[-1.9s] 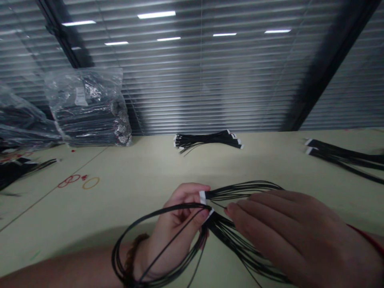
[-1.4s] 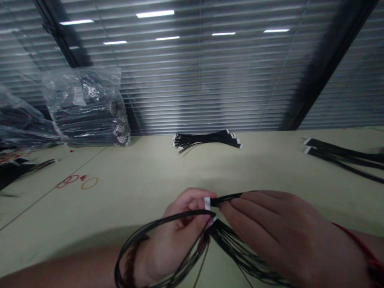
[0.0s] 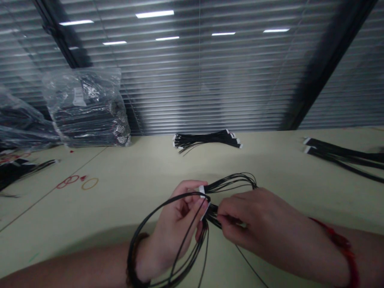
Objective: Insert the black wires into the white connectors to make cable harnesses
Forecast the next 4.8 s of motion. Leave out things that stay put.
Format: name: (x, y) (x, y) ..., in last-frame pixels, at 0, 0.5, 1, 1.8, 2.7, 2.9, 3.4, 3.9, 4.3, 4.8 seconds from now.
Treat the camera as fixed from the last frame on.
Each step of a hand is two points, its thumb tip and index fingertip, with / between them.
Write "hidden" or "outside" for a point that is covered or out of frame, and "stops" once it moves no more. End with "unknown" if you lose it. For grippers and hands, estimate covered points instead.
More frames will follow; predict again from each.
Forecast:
black wire harness with white connectors: (208, 209) (207, 207) (208, 209) (210, 214) (203, 203) (205, 205) (202, 201) (204, 204) (208, 210) (208, 210)
left hand: (208, 195)/(206, 188) (209, 195)/(204, 186) (208, 201)/(205, 190) (211, 207)/(209, 196) (206, 192)/(200, 182) (206, 196)/(201, 185) (205, 191)/(199, 181) (204, 195)/(200, 184) (206, 202)/(205, 190) (206, 203)/(204, 192)
right hand: (228, 214)/(235, 230) (282, 190)/(287, 221) (303, 132)/(276, 166) (241, 209)/(250, 221) (245, 226)/(251, 243) (219, 214)/(232, 231) (253, 180)/(253, 210) (286, 159)/(278, 171) (243, 205)/(241, 210) (244, 209)/(238, 211)

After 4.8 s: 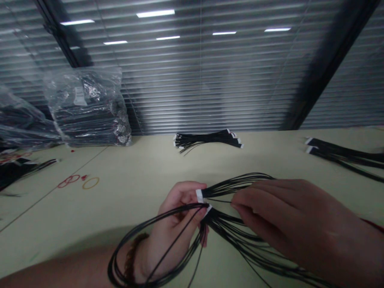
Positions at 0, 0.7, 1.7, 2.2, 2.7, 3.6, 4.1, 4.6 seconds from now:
black wire harness with white connectors: (209, 211) (208, 208) (208, 207) (211, 214) (212, 217) (216, 223) (205, 202) (213, 199)
left hand: (206, 204)/(205, 192) (210, 201)/(204, 188) (208, 197)/(204, 185) (207, 207)/(205, 193) (209, 214)/(208, 197) (212, 222)/(215, 206) (209, 193)/(203, 183) (216, 189)/(211, 180)
right hand: (245, 210)/(239, 212) (233, 227)/(233, 241) unknown

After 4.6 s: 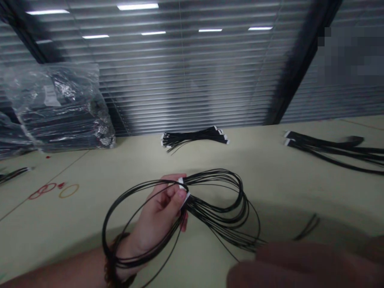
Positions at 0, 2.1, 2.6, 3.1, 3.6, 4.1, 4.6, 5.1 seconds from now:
black wire harness with white connectors: (187, 198) (173, 210) (175, 217) (176, 218) (183, 219) (180, 210) (175, 210) (175, 213)
left hand: (188, 188)/(186, 179) (175, 202)/(173, 191) (165, 204)/(174, 185) (173, 211)/(172, 197) (184, 209)/(184, 200) (179, 200)/(178, 190) (179, 199)/(177, 190) (178, 203)/(175, 193)
right hand: (231, 278)/(231, 263) (230, 198)/(239, 196) (217, 215)/(213, 219) (220, 218)/(213, 224) (200, 211)/(203, 222) (205, 229)/(205, 243) (218, 213)/(224, 239) (232, 165)/(233, 177)

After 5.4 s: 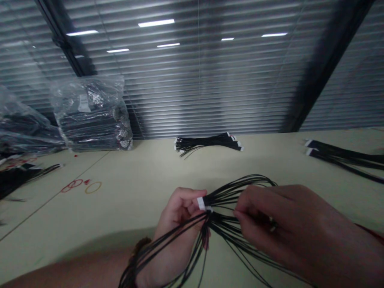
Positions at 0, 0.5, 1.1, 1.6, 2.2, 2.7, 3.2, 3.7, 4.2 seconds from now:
black wire harness with white connectors: (209, 215) (210, 215) (212, 220) (206, 206) (208, 209) (206, 208) (206, 210) (208, 216) (208, 218)
left hand: (210, 213)/(205, 199) (210, 212)/(203, 198) (209, 218)/(209, 204) (208, 196)/(202, 188) (206, 199)/(201, 190) (204, 199)/(200, 191) (206, 202)/(200, 193) (205, 211)/(202, 198) (201, 214)/(199, 199)
right hand: (241, 213)/(246, 220) (244, 216)/(248, 227) (239, 220)/(243, 233) (254, 218)/(250, 217) (229, 223)/(234, 241) (286, 214)/(282, 245) (267, 212)/(278, 220) (246, 220)/(247, 230) (255, 221)/(240, 226)

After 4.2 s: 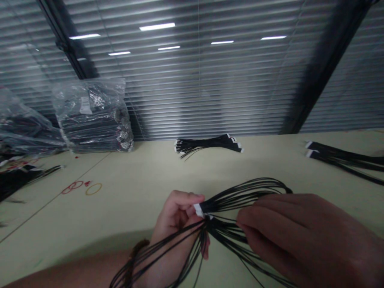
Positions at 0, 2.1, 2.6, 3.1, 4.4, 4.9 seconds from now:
black wire harness with white connectors: (208, 221) (212, 207) (216, 205) (204, 204) (208, 211) (207, 211)
left hand: (201, 217)/(199, 202) (217, 197)/(207, 189) (216, 196)/(212, 189) (205, 194)/(199, 185) (210, 202)/(204, 195) (210, 199)/(203, 194)

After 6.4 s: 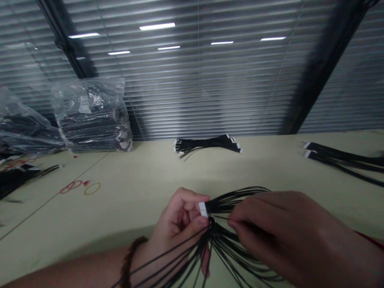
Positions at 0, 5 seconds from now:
left hand: (205, 214)/(208, 202) (200, 221)/(202, 205)

